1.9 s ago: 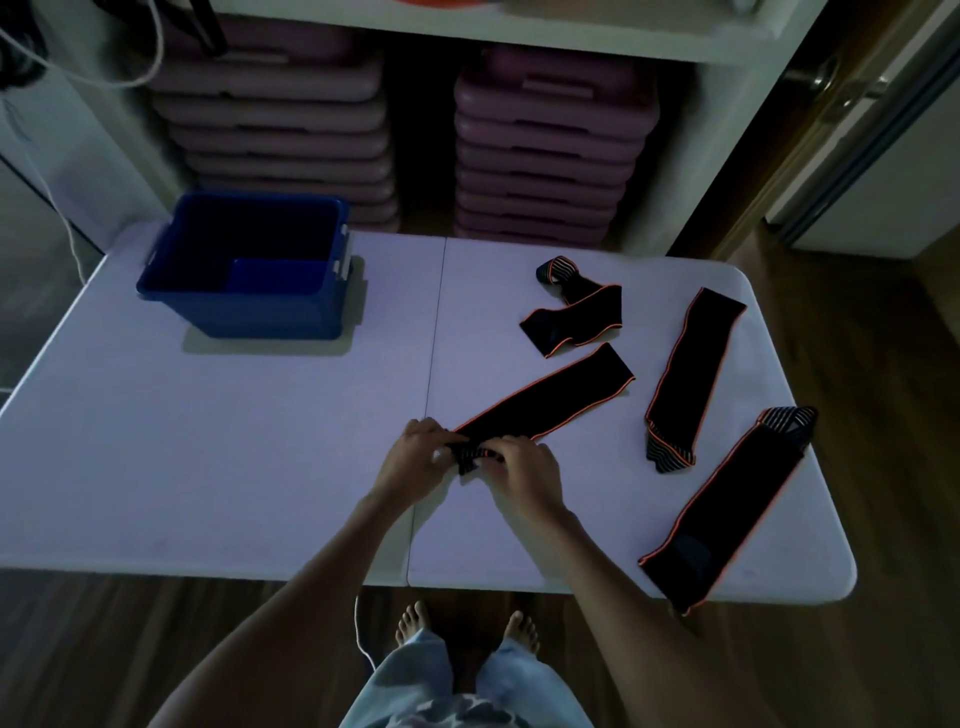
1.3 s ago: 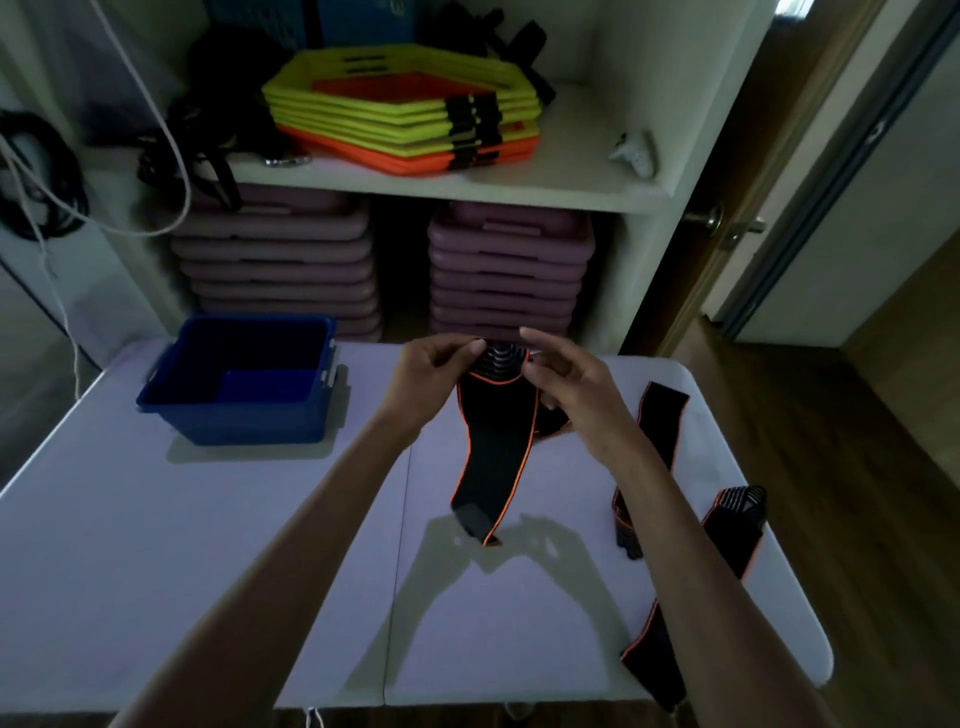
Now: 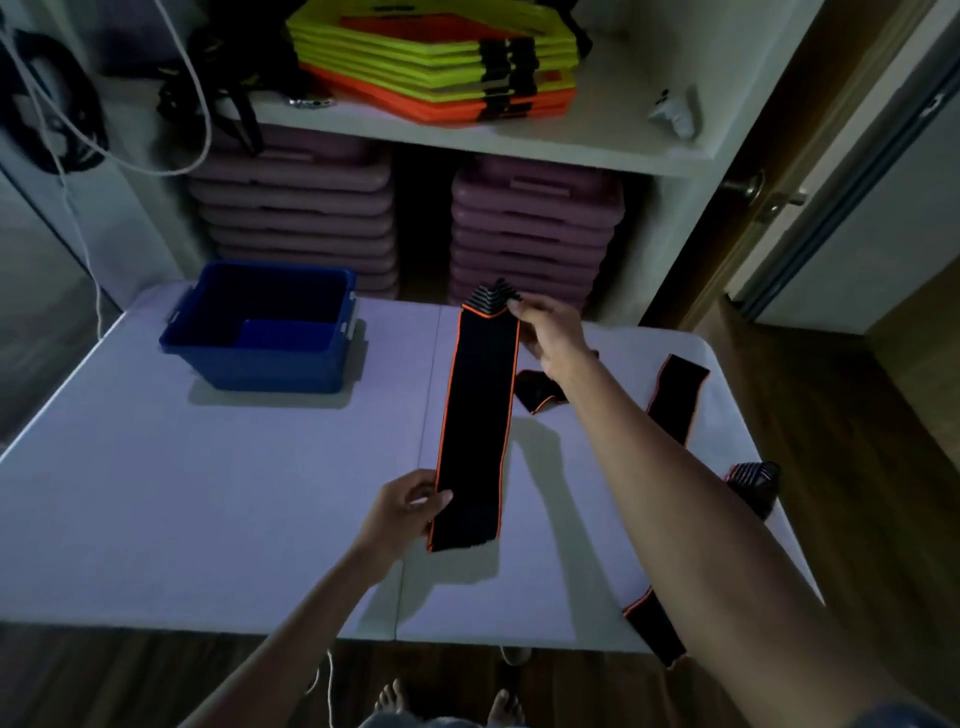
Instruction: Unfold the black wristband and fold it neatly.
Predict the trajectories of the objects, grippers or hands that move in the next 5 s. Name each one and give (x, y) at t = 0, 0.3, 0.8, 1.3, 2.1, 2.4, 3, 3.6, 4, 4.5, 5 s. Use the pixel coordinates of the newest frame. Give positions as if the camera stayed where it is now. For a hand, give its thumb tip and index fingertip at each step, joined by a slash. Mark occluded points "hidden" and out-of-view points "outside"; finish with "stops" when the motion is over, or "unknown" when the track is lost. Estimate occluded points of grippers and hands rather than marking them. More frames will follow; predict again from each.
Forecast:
black wristband with orange trim: (477, 420) (448, 492) (444, 464) stops
black wristband with orange trim: (742, 503) (742, 503) (742, 503) (742, 503) (742, 503) (735, 536) (734, 520) (772, 288) (649, 225) (636, 211) (600, 311)
left hand: (446, 495)/(452, 491) (425, 557)/(426, 548) (426, 518)/(424, 478) (429, 508)/(425, 466) (662, 481)/(664, 488) (743, 484)/(738, 483) (751, 462)/(751, 458) (705, 244)/(695, 231) (660, 245)/(584, 183) (595, 241)/(606, 212) (585, 250)/(602, 231)
right hand: (506, 309)/(508, 302) (482, 399)/(482, 392) (461, 476)/(479, 444) (446, 488)/(466, 438) (760, 513)/(754, 517) (764, 501)/(764, 517) (773, 497)/(769, 497) (776, 262)/(791, 242) (654, 181)/(667, 164) (617, 194)/(621, 181) (633, 231)/(620, 240)

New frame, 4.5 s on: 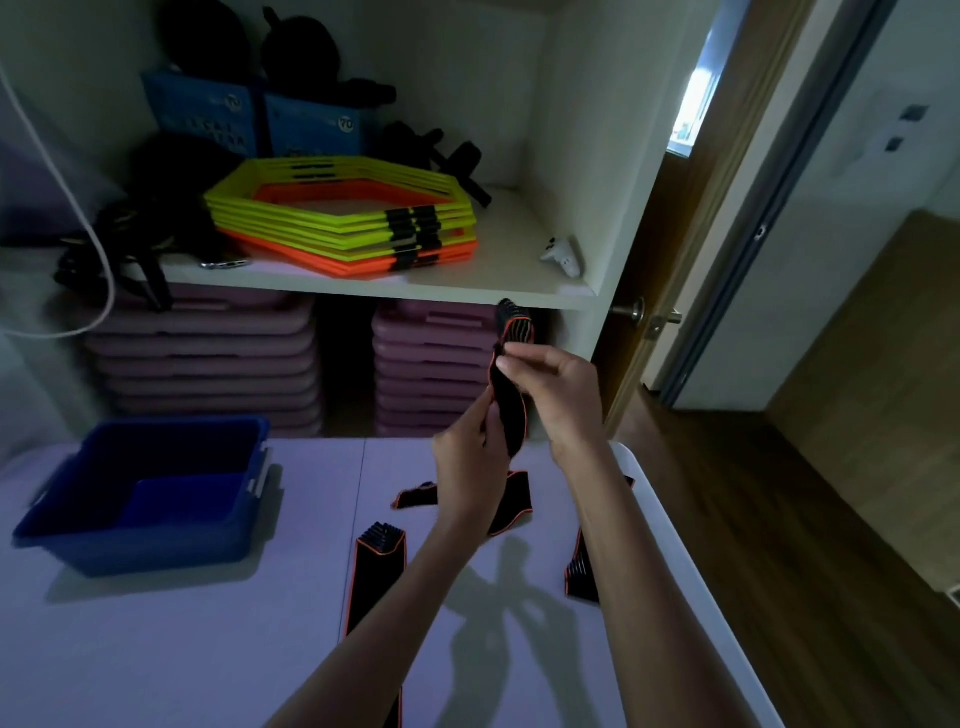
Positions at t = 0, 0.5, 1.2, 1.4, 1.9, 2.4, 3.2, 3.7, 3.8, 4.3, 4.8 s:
black wristband with orange trim: (510, 393) (492, 485) (449, 502) (386, 610) (372, 689) (375, 684) (376, 666) (373, 660) (374, 660) (380, 671) (379, 628)
left hand: (489, 403)/(497, 375) (483, 408)/(496, 389) (434, 582)/(435, 575) (361, 695)/(363, 685) outside outside outside (345, 726)/outside (346, 720)/outside (366, 552)/(368, 540) (369, 520)/(370, 520)
right hand: (502, 361)/(505, 349) (525, 385)/(516, 392) (458, 387)/(465, 381) (407, 486)/(407, 480) (394, 581)/(397, 577) (394, 560)/(399, 566) (400, 725)/outside (395, 718)/outside (394, 710)/(406, 725) (392, 545)/(398, 543) (392, 517)/(396, 528)

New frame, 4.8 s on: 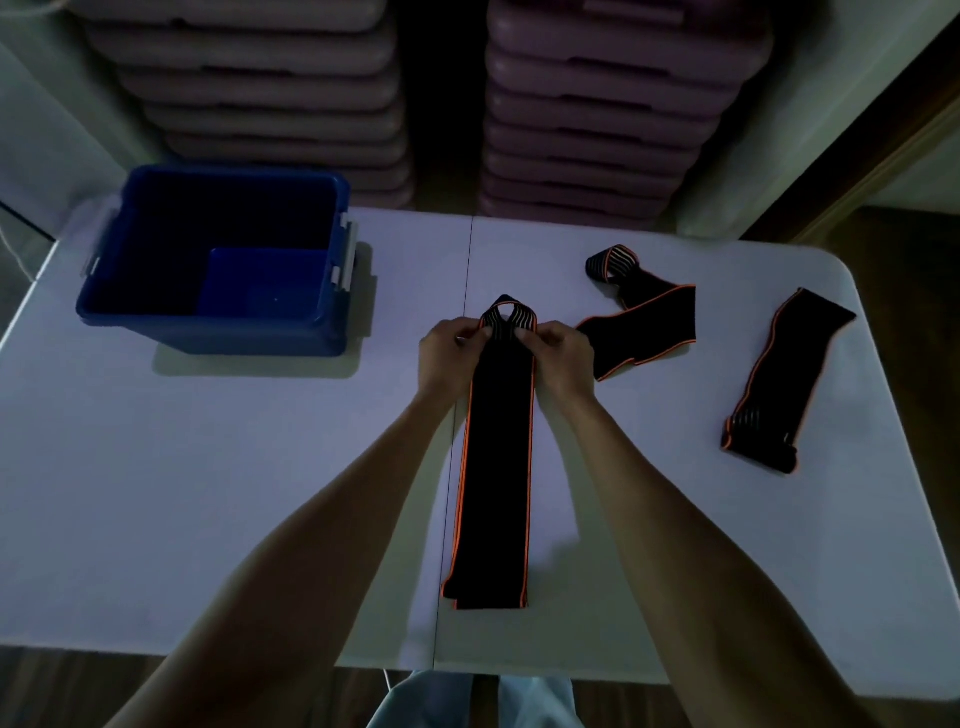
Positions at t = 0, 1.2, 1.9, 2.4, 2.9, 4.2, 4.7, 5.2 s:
black wristband with orange trim: (497, 455) (502, 507) (499, 510) (494, 510) (494, 503) (500, 458) (500, 448) (500, 464)
black wristband with orange trim: (497, 450) (502, 492) (500, 495) (496, 495) (496, 485) (502, 446) (502, 439) (501, 454)
left hand: (485, 330)/(485, 329) (468, 639)/(489, 597) (473, 611)/(486, 585) (480, 659)/(486, 618) (480, 605)/(486, 572) (487, 524)/(479, 491) (489, 526)/(476, 466) (485, 518)/(482, 496)
right hand: (515, 331)/(518, 343) (522, 646)/(515, 603) (529, 631)/(522, 603) (527, 646)/(516, 617) (519, 618)/(510, 576) (524, 535)/(519, 495) (528, 501)/(522, 478) (512, 571)/(527, 477)

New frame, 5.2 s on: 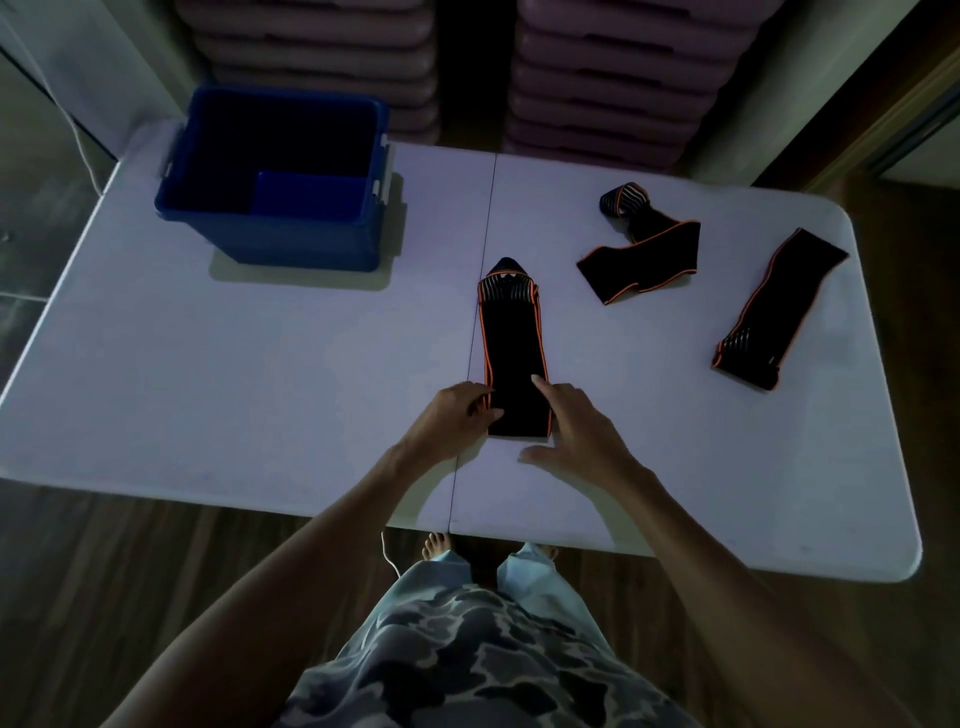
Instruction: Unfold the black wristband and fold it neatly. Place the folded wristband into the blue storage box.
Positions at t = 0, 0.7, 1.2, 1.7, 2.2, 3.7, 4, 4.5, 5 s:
black wristband with orange trim: (514, 353) (516, 361) (519, 366) (527, 370) (528, 378) (233, 307) (227, 317) stops
black wristband with orange trim: (514, 356) (516, 364) (519, 369) (527, 373) (528, 381) (233, 307) (227, 317) stops
left hand: (498, 408)/(496, 393) (500, 404)/(485, 411) (500, 429)/(499, 382) (504, 396)/(500, 381) (515, 378)/(498, 358) (242, 312)/(242, 300) (476, 317)/(485, 315) (624, 206)/(602, 214) (609, 198)/(620, 204)
right hand: (520, 452)/(537, 378) (525, 419)/(537, 375) (525, 423)/(535, 386) (532, 433)/(539, 385) (541, 386)/(556, 399) (322, 312)/(327, 308) (549, 344)/(542, 340) (676, 206)/(673, 211) (648, 195)/(648, 197)

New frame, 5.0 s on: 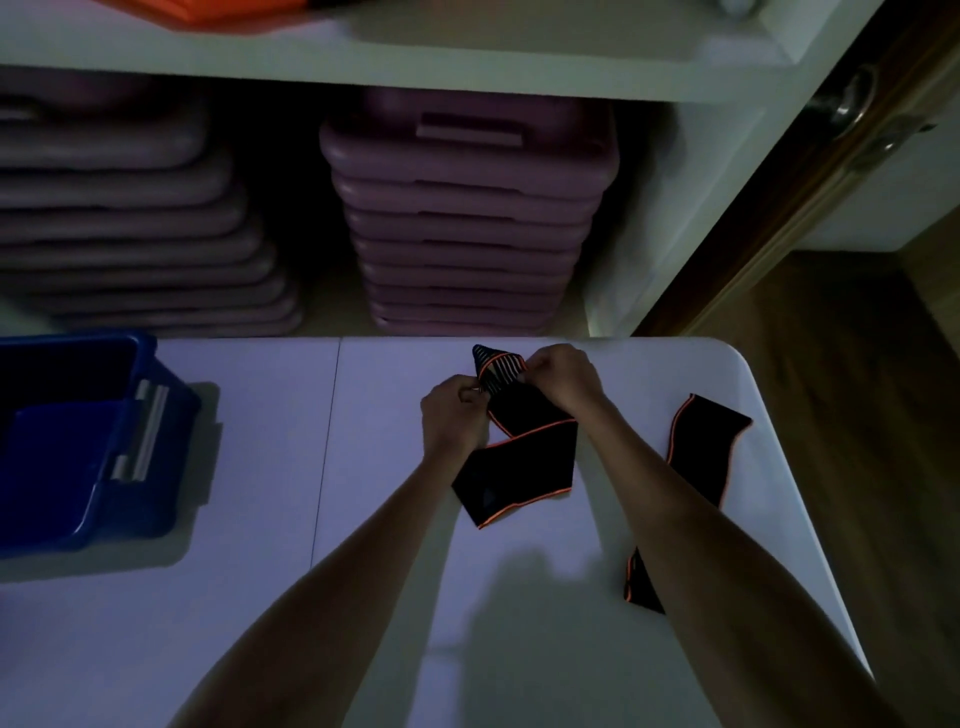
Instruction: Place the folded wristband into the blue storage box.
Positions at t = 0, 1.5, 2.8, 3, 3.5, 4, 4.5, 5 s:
black wristband with orange trim: (521, 450) (368, 427) (371, 674) stops
black wristband with orange trim: (699, 465) (699, 465) (699, 465) (699, 465) (684, 486) (728, 486) (648, 461) (639, 494)
left hand: (466, 395)/(483, 396) (356, 599)/(343, 592) (421, 644)/(426, 618) (568, 611)/(574, 603) (660, 589)/(660, 564) (817, 501)/(786, 447) (694, 549)/(736, 484) (658, 503)/(665, 454)
right hand: (518, 375)/(519, 375) (475, 130)/(502, 125) (468, 631)/(480, 585) (675, 629)/(671, 613) (705, 601)/(696, 586) (909, 516)/(911, 492) (764, 520)/(741, 477) (838, 490)/(837, 488)

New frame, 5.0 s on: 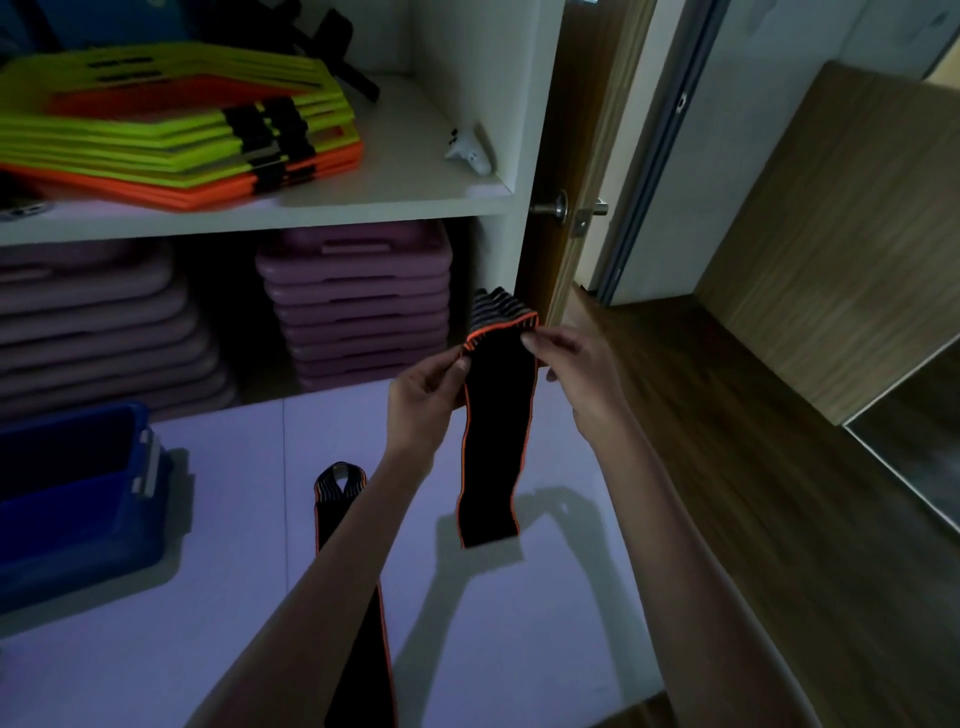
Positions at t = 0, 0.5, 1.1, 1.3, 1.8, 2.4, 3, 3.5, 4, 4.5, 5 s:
black wristband with orange trim: (360, 623) (360, 623) (360, 623) (360, 623) (360, 623) (360, 623) (360, 623) (346, 591) (340, 593) (337, 597) (337, 585)
black wristband with orange trim: (497, 420) (458, 336) (364, 339) (377, 356) (354, 547) (352, 597) (349, 591) (353, 589) (342, 591) (341, 592) (342, 580)
left hand: (464, 365)/(468, 351) (458, 471)/(460, 460) (356, 395)/(353, 392) (389, 464)/(383, 463) (333, 653)/(329, 650) (324, 691)/(313, 699) (303, 617)/(299, 628) (308, 561)/(325, 559) outside outside/(324, 718) (323, 705)/(326, 675)
right hand: (525, 337)/(523, 336) (469, 266)/(469, 264) (371, 265)/(367, 262) (364, 262)/(363, 261) (358, 439)/(359, 433) (358, 500)/(374, 502) (389, 587)/(387, 570) (385, 538)/(373, 517) (395, 712)/(373, 719) outside/(379, 708) (371, 684)/(373, 662)

